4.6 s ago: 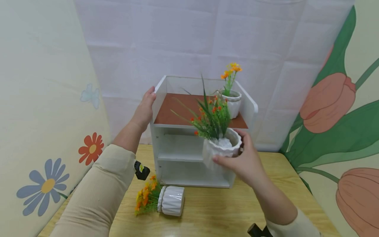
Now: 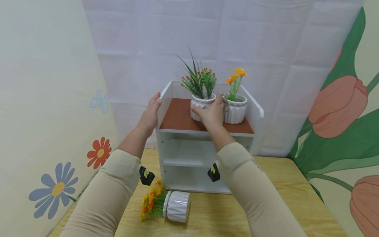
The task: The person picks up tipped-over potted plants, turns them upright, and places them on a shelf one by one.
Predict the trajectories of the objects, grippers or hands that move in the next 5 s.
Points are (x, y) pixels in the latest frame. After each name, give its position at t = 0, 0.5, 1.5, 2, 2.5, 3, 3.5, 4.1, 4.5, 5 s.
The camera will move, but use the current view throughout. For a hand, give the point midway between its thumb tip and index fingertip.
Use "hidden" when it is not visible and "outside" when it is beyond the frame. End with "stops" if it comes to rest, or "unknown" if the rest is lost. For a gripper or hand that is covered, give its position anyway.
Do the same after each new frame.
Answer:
right hand: (199, 99) (200, 99) (206, 107) (204, 113) (201, 124) (196, 136) (188, 149) (173, 172) (166, 186) (163, 195)

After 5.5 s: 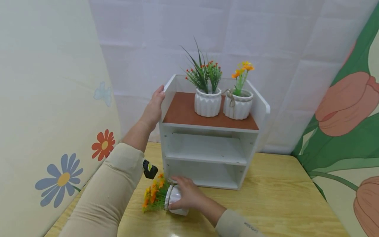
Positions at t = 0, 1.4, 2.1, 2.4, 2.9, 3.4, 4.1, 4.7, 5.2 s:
white pot with bushy yellow and orange flowers: (170, 198) (170, 198) (176, 196) (179, 195) (185, 195) (189, 195) (196, 197) (200, 200) (201, 200)
right hand: (164, 192) (163, 197) (170, 196) (173, 195) (179, 195) (183, 193) (192, 198) (195, 201) (195, 201)

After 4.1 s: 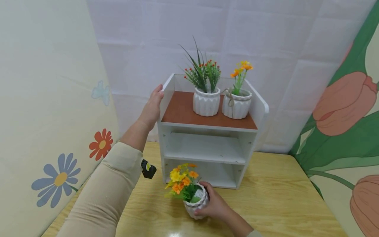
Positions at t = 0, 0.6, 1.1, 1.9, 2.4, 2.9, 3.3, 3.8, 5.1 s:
white pot with bushy yellow and orange flowers: (194, 197) (198, 199) (199, 200) (198, 202) (199, 197) (199, 187) (199, 178) (196, 156) (181, 106)
right hand: (190, 197) (193, 200) (194, 201) (193, 203) (194, 197) (194, 188) (194, 178) (191, 155) (176, 103)

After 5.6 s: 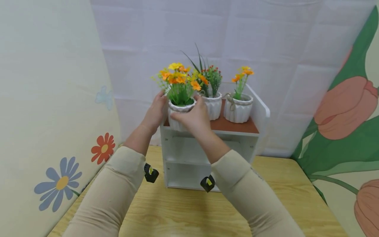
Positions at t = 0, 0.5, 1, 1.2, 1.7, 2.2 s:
right hand: (177, 103) (175, 100) (174, 97) stops

